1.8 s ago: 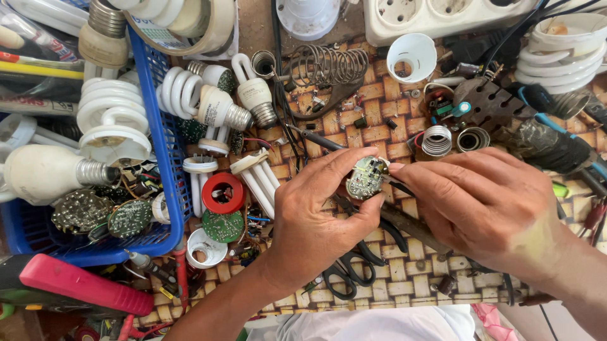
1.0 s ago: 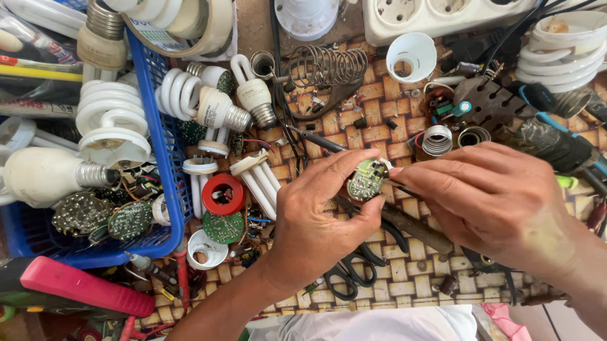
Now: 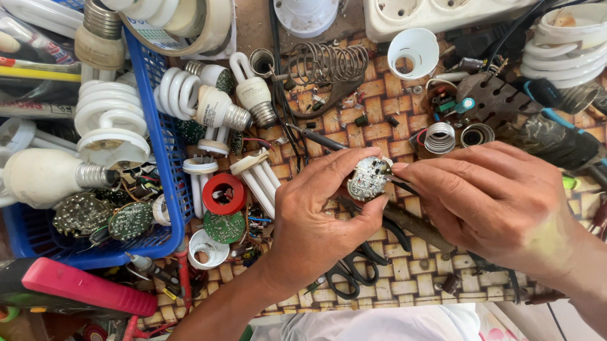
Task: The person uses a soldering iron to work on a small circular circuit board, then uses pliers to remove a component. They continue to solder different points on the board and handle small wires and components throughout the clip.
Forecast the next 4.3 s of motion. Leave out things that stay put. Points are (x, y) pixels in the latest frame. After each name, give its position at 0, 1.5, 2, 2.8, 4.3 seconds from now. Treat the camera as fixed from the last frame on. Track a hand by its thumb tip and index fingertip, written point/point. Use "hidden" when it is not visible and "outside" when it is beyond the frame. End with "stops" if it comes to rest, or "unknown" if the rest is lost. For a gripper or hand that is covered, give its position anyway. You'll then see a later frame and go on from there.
small round circuit board: (368, 178) (242, 201) (249, 208) (257, 202) (257, 181)
soldering iron: (322, 140) (322, 140) (322, 140) (322, 140) (473, 154)
lime green utility knife: (397, 180) (499, 138) stops
left hand: (377, 196)/(374, 151) (252, 213)/(241, 181) (265, 222)/(243, 185) (270, 213)/(257, 183) (273, 189)/(260, 164)
right hand: (425, 185)/(402, 168) (288, 220)/(285, 212) (296, 224)/(298, 221) (295, 219)/(296, 214) (465, 173)/(474, 143)

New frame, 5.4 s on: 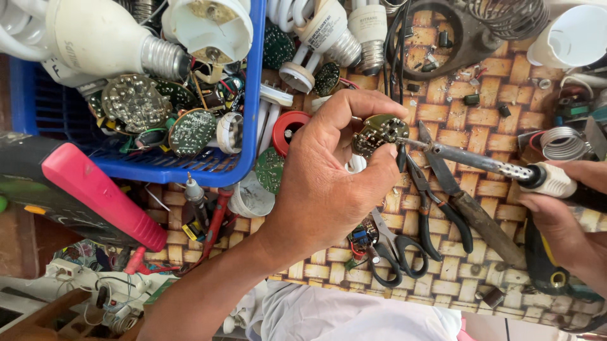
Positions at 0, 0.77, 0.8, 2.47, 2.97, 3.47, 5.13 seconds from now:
small round circuit board: (380, 135) (383, 132) (383, 132) (386, 128) stops
left hand: (389, 151)/(402, 117) (389, 150)/(406, 115) (389, 149)/(406, 115) (390, 150)/(406, 102) (390, 150)/(411, 106) stops
right hand: (529, 199)/(549, 163) (530, 197)/(554, 160) (529, 197)/(553, 159) (539, 202)/(572, 163) (538, 203)/(573, 167) (538, 206)/(574, 168) unknown

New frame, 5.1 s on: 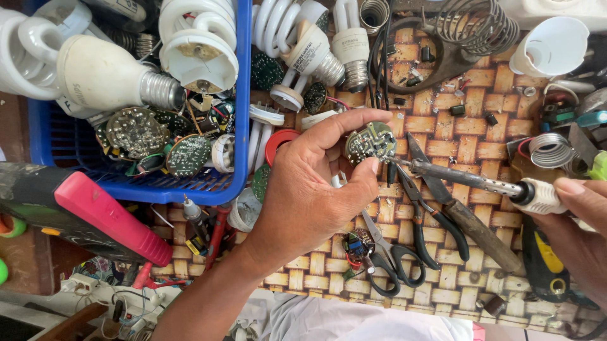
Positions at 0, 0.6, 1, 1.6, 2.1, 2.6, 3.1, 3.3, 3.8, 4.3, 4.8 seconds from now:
small round circuit board: (370, 144) (370, 144) (370, 144) (371, 144) (370, 144) (370, 144) (371, 143) (373, 143) (374, 149) (378, 152) (362, 131)
soldering iron: hidden (521, 191) (521, 190) (519, 193) (517, 194) (516, 195) (519, 193) (525, 189) (520, 189) (529, 184) (510, 148)
left hand: (376, 164)/(391, 122) (375, 165)/(391, 120) (374, 165)/(390, 121) (375, 164)/(388, 119) (378, 163)/(385, 118) (377, 164)/(384, 119) (377, 163)/(384, 118) (380, 164)/(387, 119) (377, 166)/(383, 122) (381, 164)/(389, 126) (375, 160)/(370, 102)

